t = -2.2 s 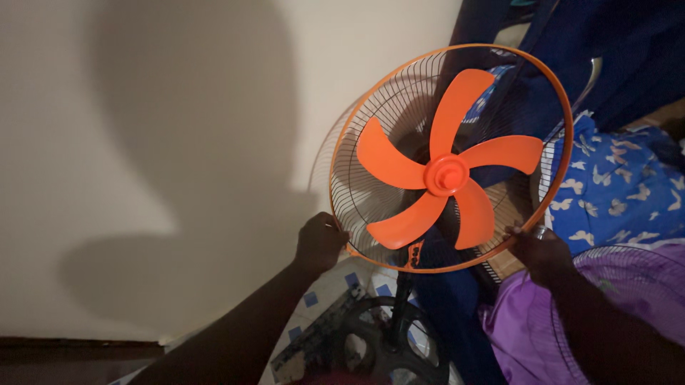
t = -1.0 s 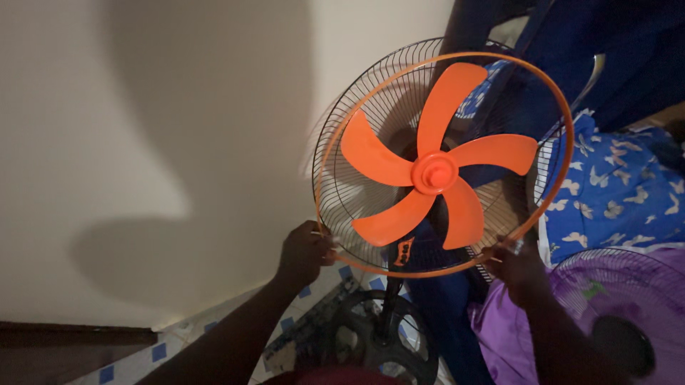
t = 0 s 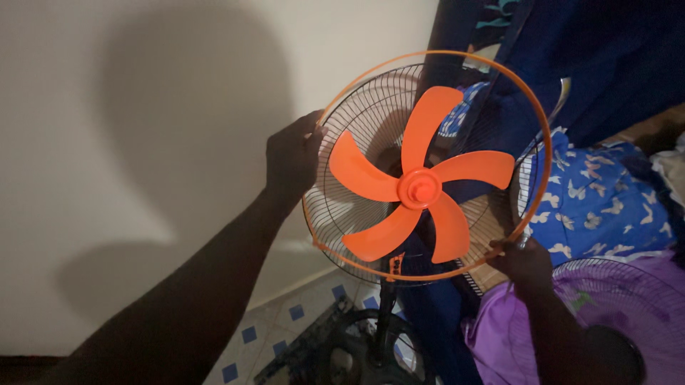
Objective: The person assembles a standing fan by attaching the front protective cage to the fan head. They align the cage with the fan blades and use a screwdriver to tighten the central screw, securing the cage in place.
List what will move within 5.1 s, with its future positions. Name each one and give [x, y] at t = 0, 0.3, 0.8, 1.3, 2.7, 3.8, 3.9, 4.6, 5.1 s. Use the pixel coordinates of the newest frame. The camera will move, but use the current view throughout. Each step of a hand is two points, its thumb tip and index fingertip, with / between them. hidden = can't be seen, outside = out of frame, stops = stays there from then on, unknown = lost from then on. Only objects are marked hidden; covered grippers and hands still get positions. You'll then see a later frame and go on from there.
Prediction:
orange plastic fan rim ring: [430, 166] [429, 170] [427, 169] [424, 172] [426, 168] [435, 169] [436, 166] [499, 195] [445, 169]
clear-handled screwdriver: [521, 243] [522, 246] [518, 245] [515, 247] [486, 285] [452, 316] [430, 322] [411, 313] [412, 311]
left hand: [324, 126]/[322, 108] [320, 136]/[319, 120] [324, 138]/[317, 124] [324, 142]/[317, 126] [325, 236]/[326, 251] [339, 256]/[331, 252] [339, 253]/[332, 250] [344, 253]/[337, 248] [333, 241]/[327, 235]
right hand: [493, 260]/[494, 251] [491, 264]/[492, 253] [490, 259]/[491, 250] [489, 266]/[485, 262] [468, 275]/[468, 260] [441, 293]/[439, 284] [426, 302]/[416, 293] [416, 279]/[407, 271] [417, 281]/[412, 279]

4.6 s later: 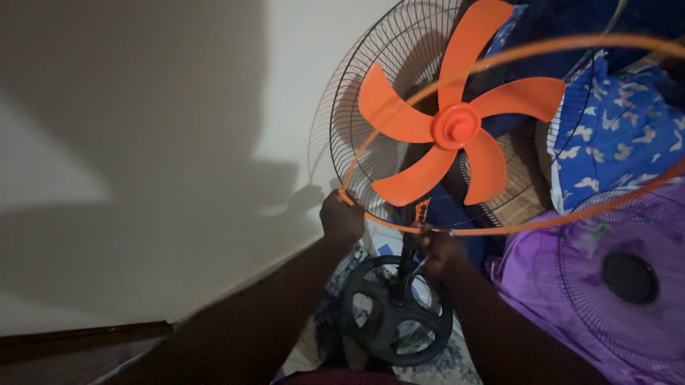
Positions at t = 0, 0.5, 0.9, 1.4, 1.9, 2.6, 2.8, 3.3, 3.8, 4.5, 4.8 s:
orange plastic fan rim ring: [524, 137] [467, 111] [471, 113] [461, 105] [461, 106] [449, 118] [449, 119] [452, 115] [443, 117] [452, 116] [452, 118]
clear-handled screwdriver: [425, 261] [425, 259] [423, 257] [422, 261] [417, 261] [408, 262] [407, 261] [409, 265] [406, 263] [420, 258] [421, 259]
left hand: [359, 205]/[352, 201] [351, 193]/[343, 188] [342, 178]/[342, 179] [335, 162]/[336, 173] [335, 116]/[328, 112] [359, 44]/[350, 34] [374, 24]/[377, 8] outside outside [342, 82]/[342, 60] [330, 98]/[331, 83]
right hand: [429, 228]/[420, 221] [430, 231]/[424, 228] [424, 227]/[416, 225] [429, 226]/[420, 228] [426, 222]/[417, 226] [418, 231]/[407, 231] [414, 232]/[406, 230] [413, 236]/[410, 233] [411, 233]/[404, 231] [420, 240]/[418, 231] [433, 229]/[428, 225]

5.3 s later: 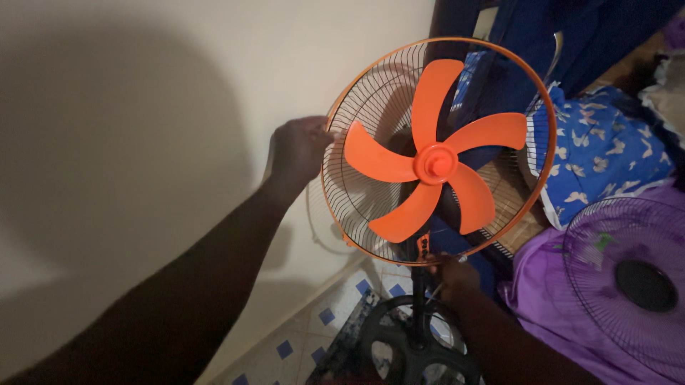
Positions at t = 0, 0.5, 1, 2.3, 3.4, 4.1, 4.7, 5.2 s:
clear-handled screwdriver: [440, 288] [438, 289] [437, 291] [458, 285] [561, 161] [543, 196] [487, 261] [460, 285]
left hand: [336, 133]/[329, 120] [363, 77]/[364, 74] [409, 40]/[404, 50] [468, 36]/[456, 32] [466, 37]/[456, 34] [443, 42]/[444, 33] [365, 76]/[373, 57] [325, 133]/[326, 104]
right hand: [441, 256]/[435, 254] [439, 256]/[434, 260] [432, 272]/[428, 263] [458, 248]/[451, 248] [544, 149]/[536, 156] [530, 180]/[523, 186] [498, 226]/[487, 229] [469, 248]/[463, 249]

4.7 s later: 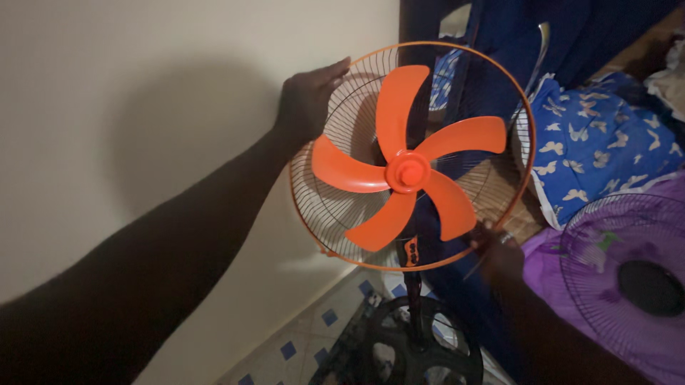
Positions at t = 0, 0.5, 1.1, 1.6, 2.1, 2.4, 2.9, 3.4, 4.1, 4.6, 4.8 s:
orange plastic fan rim ring: [413, 156] [424, 156] [427, 155] [429, 156] [427, 154] [430, 152] [435, 151] [433, 150] [420, 150] stops
clear-handled screwdriver: [483, 260] [459, 285] [438, 297] [392, 305] [381, 305] [381, 299] [384, 298] [383, 296] [378, 302] [377, 308] [389, 308]
left hand: [339, 79]/[346, 59] [306, 136]/[306, 108] [320, 225]/[283, 175] [332, 242]/[299, 205] [330, 244]/[316, 220] [336, 242]/[320, 221] [338, 246]/[328, 226] [318, 198]/[314, 209] [304, 123]/[307, 125] [319, 93]/[328, 67] [321, 90]/[331, 62]
right hand: [492, 224]/[483, 228] [468, 247]/[462, 248] [435, 279]/[437, 271] [398, 270]/[387, 269] [396, 272]/[389, 271] [386, 269]/[378, 266] [392, 270]/[383, 267] [394, 266]/[384, 266] [390, 263]/[383, 264] [387, 262]/[379, 267] [382, 279]/[387, 270]

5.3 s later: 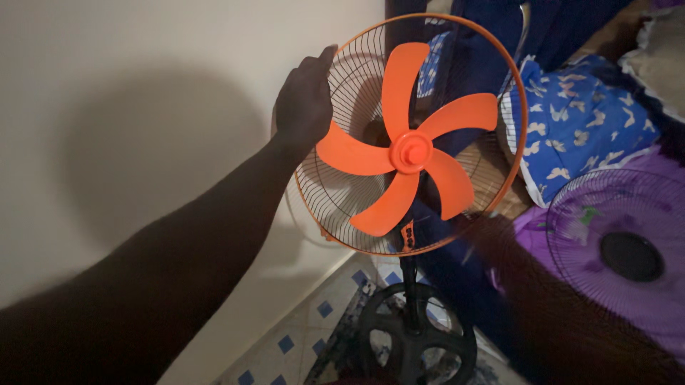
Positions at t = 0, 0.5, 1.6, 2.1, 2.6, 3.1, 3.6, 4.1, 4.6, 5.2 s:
clear-handled screwdriver: [470, 252] [536, 151] [544, 125] [527, 168] [522, 185] [491, 244] [443, 274] [439, 275] [442, 274] [477, 244]
left hand: [324, 76]/[333, 46] [327, 79]/[336, 51] [332, 79]/[341, 52] [306, 141]/[303, 103] [314, 190]/[299, 168] [331, 221]/[324, 214] [340, 230]/[328, 215] [339, 225]/[326, 213] [326, 214]/[322, 215] [333, 206]/[345, 209]
right hand: [463, 231]/[470, 234] [509, 151]/[510, 166] [520, 116]/[516, 124] [516, 158]/[509, 163] [509, 177]/[506, 180] [485, 207]/[487, 209] [433, 260]/[431, 252] [428, 254]/[432, 246] [430, 257]/[430, 249] [488, 233]/[477, 217]

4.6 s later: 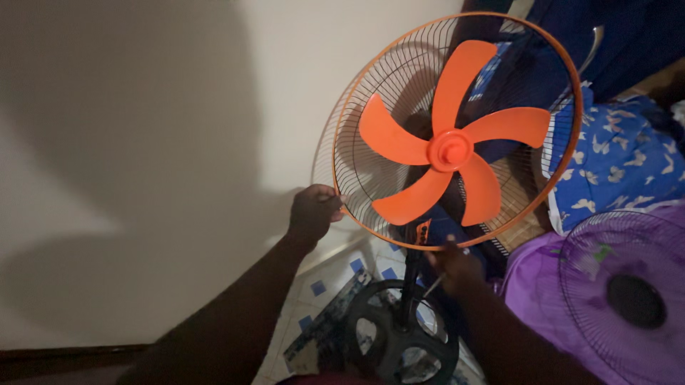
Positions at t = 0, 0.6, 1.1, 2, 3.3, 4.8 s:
orange plastic fan rim ring: [458, 132] [466, 146] [474, 168] [481, 208] [492, 212] [467, 200]
clear-handled screwdriver: [439, 281] [495, 265] [596, 147] [559, 122] [573, 111] [576, 97]
left hand: [344, 198]/[338, 198] [362, 194]/[372, 200] [440, 175]/[455, 186] [451, 176]/[442, 160] [467, 188]/[462, 170] [466, 197]/[471, 169]
right hand: [431, 263]/[433, 254] [510, 256]/[502, 237] [652, 98]/[632, 96] [623, 64]/[609, 68] [615, 56]/[605, 48] [656, 48]/[660, 20]

